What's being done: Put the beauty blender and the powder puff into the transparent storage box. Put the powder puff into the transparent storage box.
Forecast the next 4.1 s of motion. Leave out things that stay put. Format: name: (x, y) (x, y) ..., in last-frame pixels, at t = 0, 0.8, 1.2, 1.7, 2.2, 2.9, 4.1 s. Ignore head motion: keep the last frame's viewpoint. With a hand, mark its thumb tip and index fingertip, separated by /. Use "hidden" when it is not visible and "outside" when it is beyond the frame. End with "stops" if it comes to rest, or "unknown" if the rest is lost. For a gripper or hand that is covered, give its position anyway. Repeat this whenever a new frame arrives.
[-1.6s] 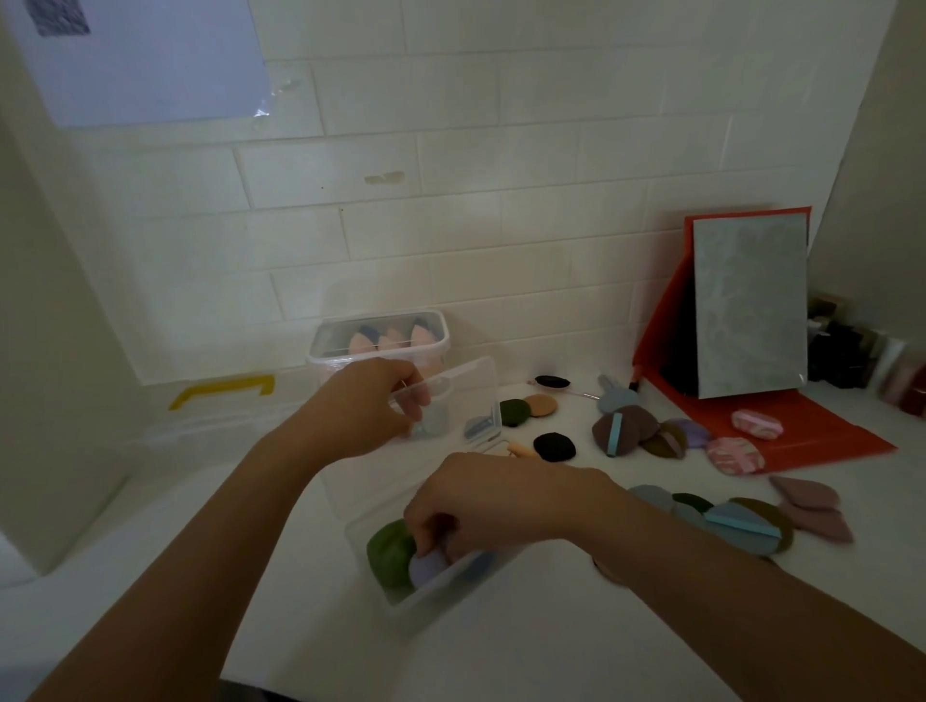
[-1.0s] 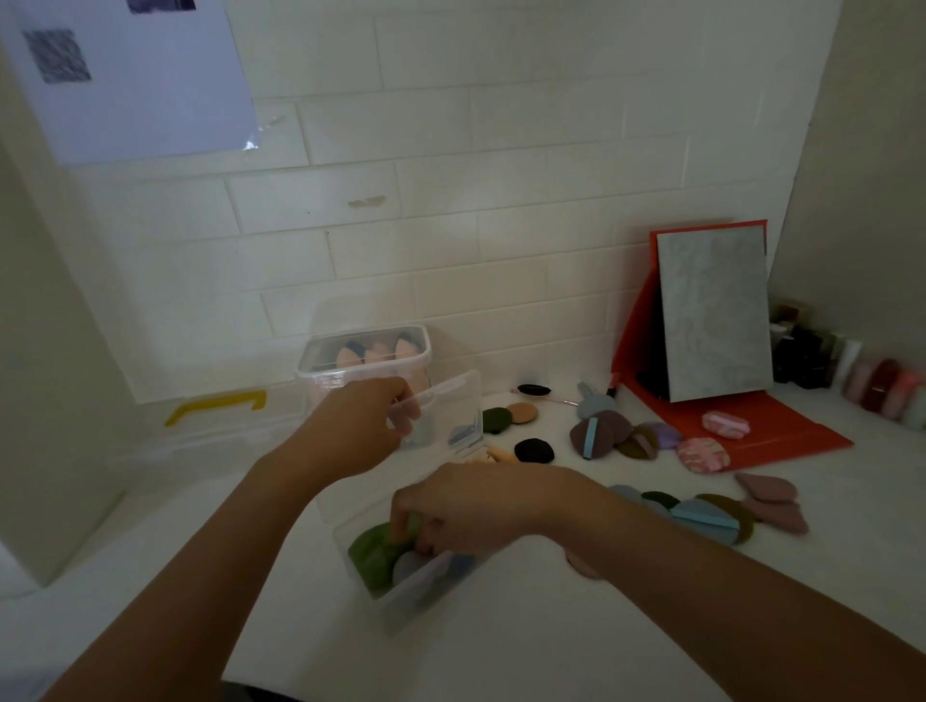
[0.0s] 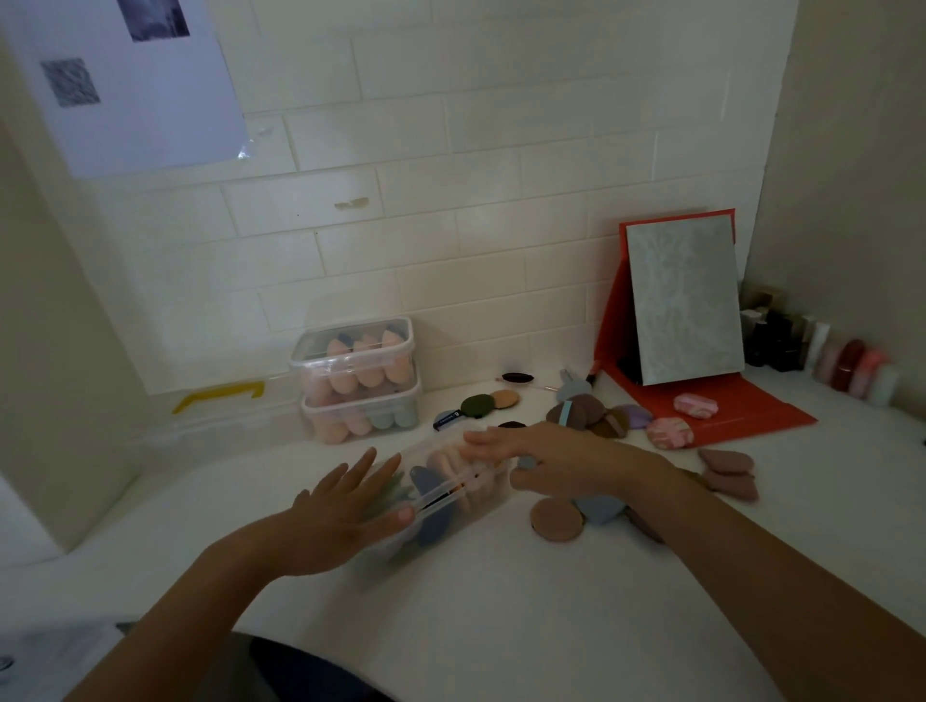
clear lidded box of sponges and puffs: (427, 499) (423, 494) (415, 485) (391, 490) (350, 359) (356, 321) (348, 316)
clear box with yellow handle: (221, 427) (221, 427) (221, 427) (221, 427) (221, 427) (221, 427) (206, 444)
left hand: (413, 519)/(401, 449) (415, 536)/(405, 443) (409, 521)/(396, 438) (387, 524)/(377, 437) (343, 392)/(343, 309) (347, 328)/(364, 286) (190, 454)/(244, 399)
right hand: (507, 473)/(458, 443) (473, 482)/(456, 452) (466, 477)/(448, 444) (437, 469)/(422, 451) (434, 400)/(441, 355) (435, 455)/(441, 429) (435, 455)/(440, 434)

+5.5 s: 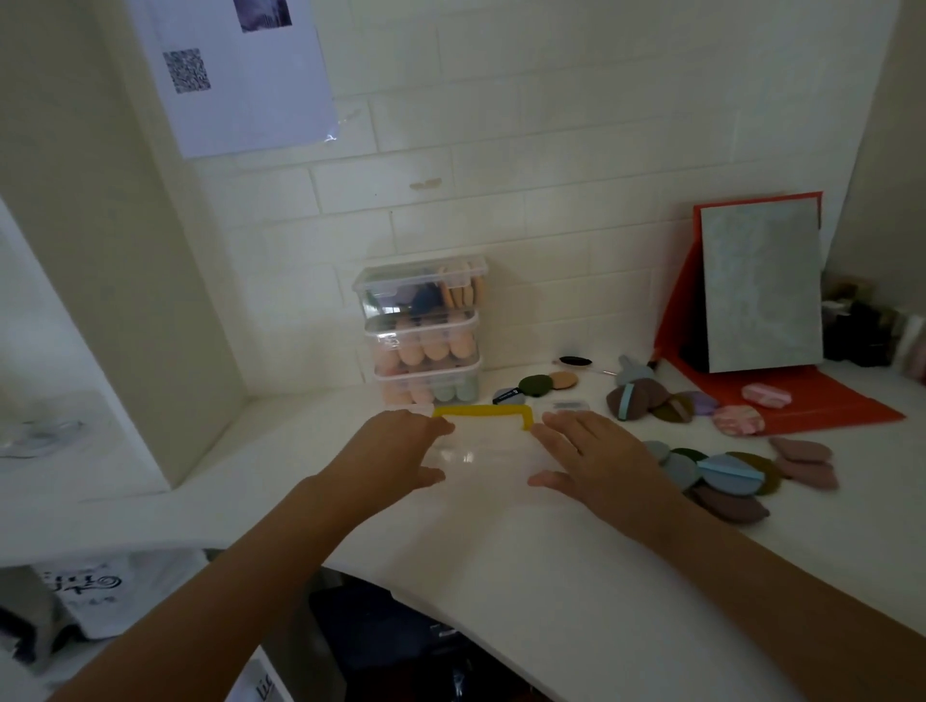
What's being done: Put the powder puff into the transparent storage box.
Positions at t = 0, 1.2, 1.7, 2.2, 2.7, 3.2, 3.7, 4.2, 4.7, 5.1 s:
clear box with yellow handle: (480, 456) (491, 462) (485, 473) (441, 485) (443, 497) (461, 489) (469, 472) (469, 480) (471, 495) (499, 482)
blue teardrop powder puff: (655, 450) (655, 450) (655, 450) (655, 450) (655, 450) (650, 453) (644, 455) (639, 453) (553, 423) (474, 528)
left hand: (453, 464)/(459, 407) (443, 455)/(463, 411) (442, 429)/(467, 395) (367, 373)/(380, 358) (428, 451)/(427, 423) (457, 482)/(441, 417) (484, 461)/(462, 408) (444, 416)/(457, 416) (365, 455)/(403, 460) (426, 544)/(454, 483)
right hand: (526, 467)/(539, 420) (529, 444)/(545, 409) (537, 428)/(556, 378) (524, 474)/(523, 439) (522, 471)/(518, 433) (564, 417)/(560, 377) (669, 493)/(640, 448) (657, 456)/(645, 451) (554, 410)/(543, 412) (454, 515)/(447, 500)

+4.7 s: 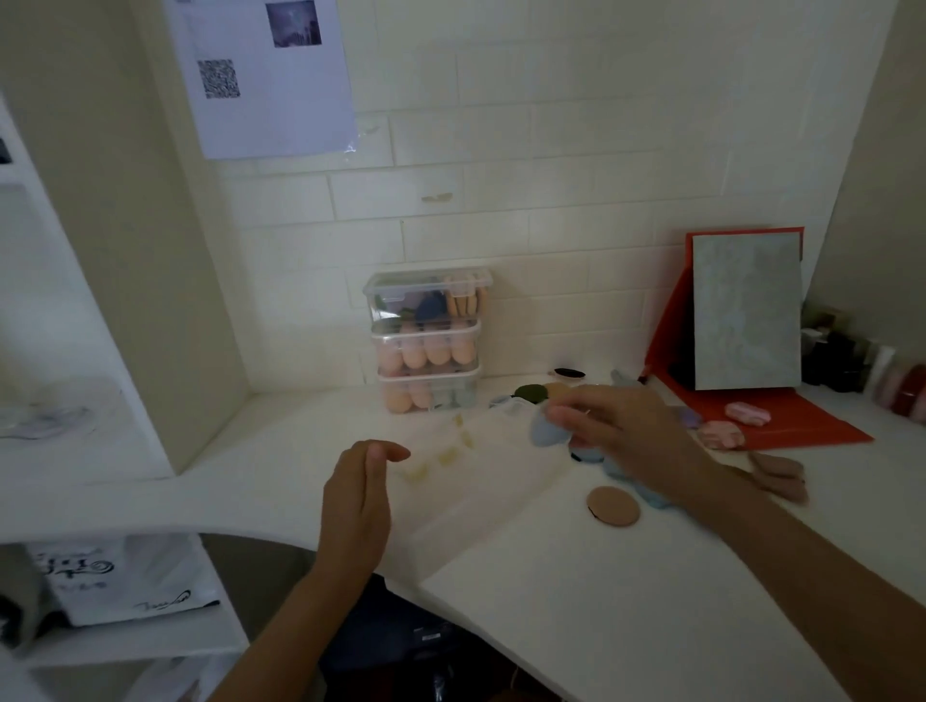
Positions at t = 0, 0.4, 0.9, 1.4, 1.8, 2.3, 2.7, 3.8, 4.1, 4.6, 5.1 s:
clear box with yellow handle: (470, 489) (498, 477) (507, 476) (496, 479) (504, 471) (500, 471) (500, 471) (513, 476) stops
blue teardrop powder puff: (550, 426) (473, 531) (486, 566) (511, 551) (512, 548) (517, 543) (517, 543) (533, 547) (537, 543) (531, 537) (539, 539)
blue teardrop powder puff: hidden (633, 472) (633, 472) (633, 472) (625, 464) (543, 432) (514, 482) (515, 524) (517, 523) stops
blue teardrop powder puff: (653, 494) (653, 494) (653, 494) (653, 494) (653, 494) (653, 494) (653, 494) (653, 494) (663, 486) (641, 468) (528, 432)
left hand: (374, 446)/(408, 454) (428, 531)/(457, 475) (508, 579)/(486, 526) (532, 543)/(509, 510) (529, 552)/(510, 507) (514, 525)/(509, 512) (510, 526)/(501, 509) (520, 532)/(523, 509) (518, 533)/(527, 505) (509, 525)/(513, 507) (521, 526)/(519, 514)
right hand: (551, 413)/(541, 414) (455, 505)/(448, 492) (466, 534)/(462, 527) (545, 426)/(546, 440) (611, 468)/(623, 440) (539, 419)/(537, 416) (503, 464)/(499, 446) (537, 450)/(527, 455) (662, 470)/(635, 442) (636, 455)/(611, 449) (533, 424)/(527, 410)

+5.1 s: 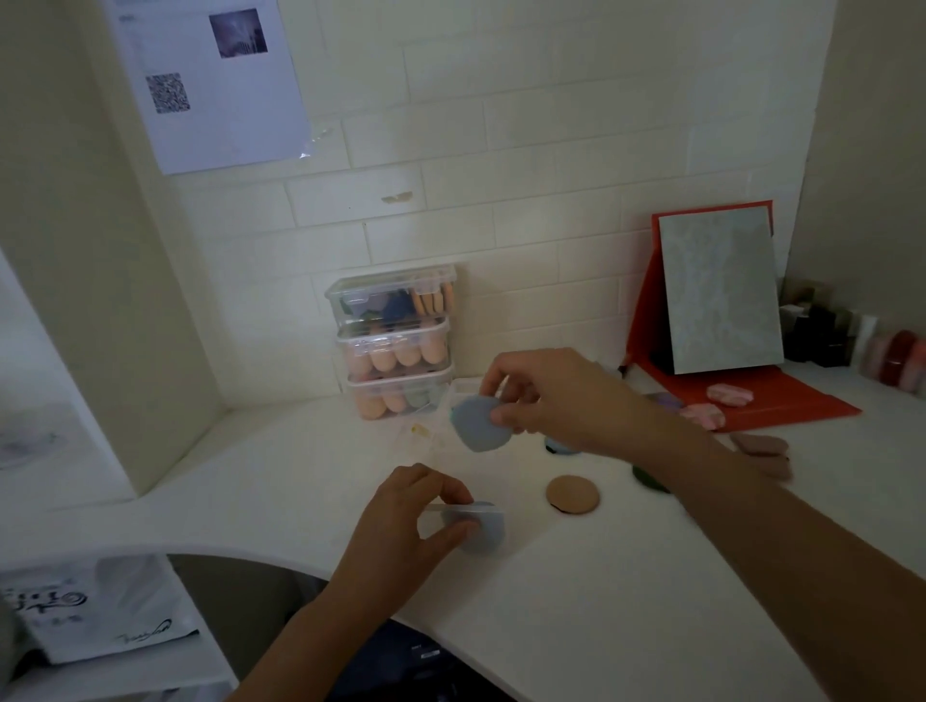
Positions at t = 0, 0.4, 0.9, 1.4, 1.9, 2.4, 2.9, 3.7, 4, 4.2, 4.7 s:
blue teardrop powder puff: (480, 421) (479, 483) (477, 520) (484, 510) (488, 509) (487, 509) (487, 506) hidden hidden hidden hidden
blue puff with ribbon strap: (700, 473) (700, 473) (700, 473) (700, 473) (714, 475) (521, 407) (486, 458) (485, 491) (483, 495) (488, 490) (496, 501)
left hand: (480, 522)/(475, 509) (478, 525)/(470, 516) (479, 526)/(476, 514) (483, 526)/(495, 493) (485, 526)/(496, 486) (490, 518)/(497, 492) (486, 512)/(488, 486) (487, 523)/(489, 495) (480, 523)/(487, 491) (481, 525)/(492, 494) (482, 518)/(499, 495)
right hand: (485, 413)/(479, 399) (459, 462)/(454, 454) (466, 485)/(465, 480) (638, 444)/(651, 432) (675, 480)/(681, 451) (514, 395)/(514, 382) (474, 441)/(473, 431) (468, 468)/(476, 467) (477, 469)/(498, 485) (480, 473)/(506, 468) (477, 477)/(515, 482)

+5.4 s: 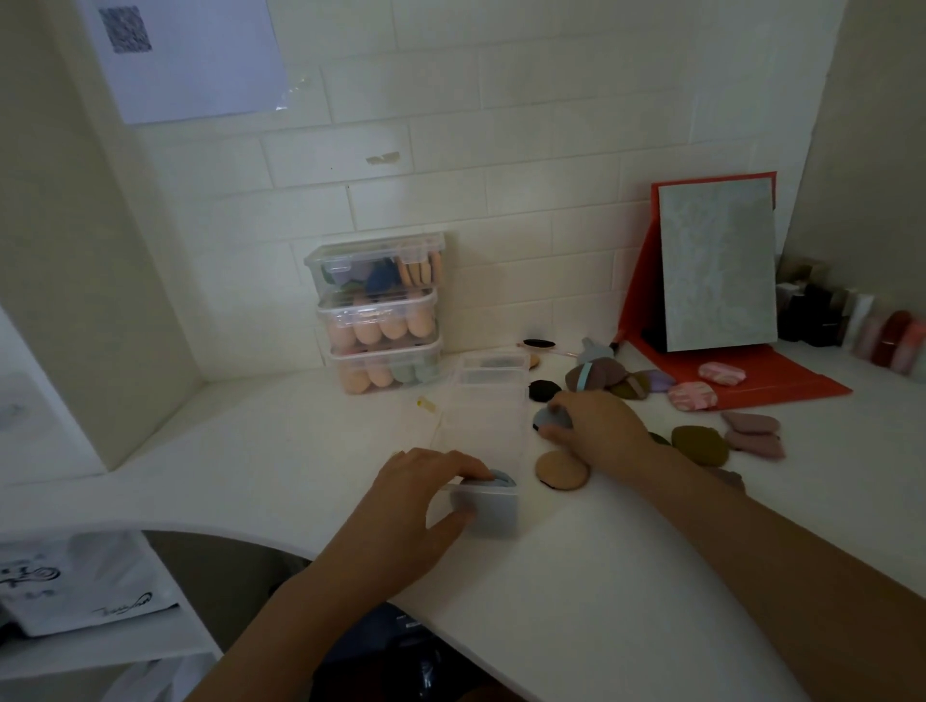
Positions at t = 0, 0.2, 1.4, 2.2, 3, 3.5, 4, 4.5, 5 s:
round blue powder puff: (551, 420) (554, 420) (515, 436) (492, 436) (485, 428) (488, 428) (500, 409) (508, 462) (507, 455)
left hand: (477, 509)/(498, 482) (477, 510)/(489, 475) (492, 506)/(499, 484) (489, 507)/(506, 477) (479, 505)/(502, 455) (490, 508)/(502, 469) (490, 500)/(505, 477) (508, 459)/(493, 428) (505, 443)/(504, 448)
right hand: (541, 423)/(551, 404) (543, 435)/(548, 395) (501, 420)/(476, 439) (484, 453)/(453, 455) (485, 467)/(482, 468) (499, 455)/(488, 464) (517, 412)/(487, 390) (500, 436)/(484, 444) (531, 363)/(530, 365)

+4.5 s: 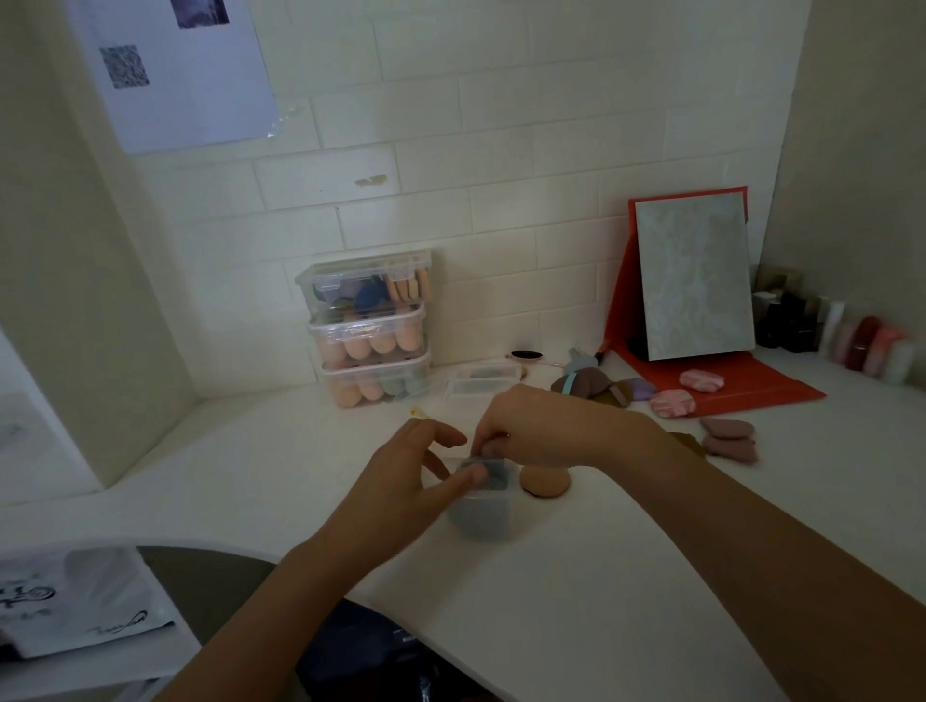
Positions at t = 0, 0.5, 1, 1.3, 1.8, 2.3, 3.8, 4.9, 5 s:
clear box with yellow handle: (480, 449) (479, 444) (476, 432) (477, 431) (478, 435) (479, 439) (478, 436) (465, 427) (462, 430)
light blue powder puff: (566, 384) (566, 384) (566, 384) (564, 383) (530, 324) (493, 391) (495, 435) (480, 418) (478, 422)
left hand: (487, 468)/(473, 438) (487, 453)/(486, 457) (480, 423)/(485, 447) (476, 428)/(485, 447) (482, 426)/(481, 449) (482, 424)/(483, 445) (491, 420)/(477, 438) (480, 429)/(468, 458) (475, 434)/(465, 462)
right hand: (482, 446)/(468, 455) (512, 374)/(511, 376) (590, 352)/(582, 348) (579, 366)/(574, 364) (531, 333)/(536, 305) (482, 396)/(472, 383) (486, 423)/(486, 430) (472, 391)/(466, 393) (472, 394)/(470, 401)

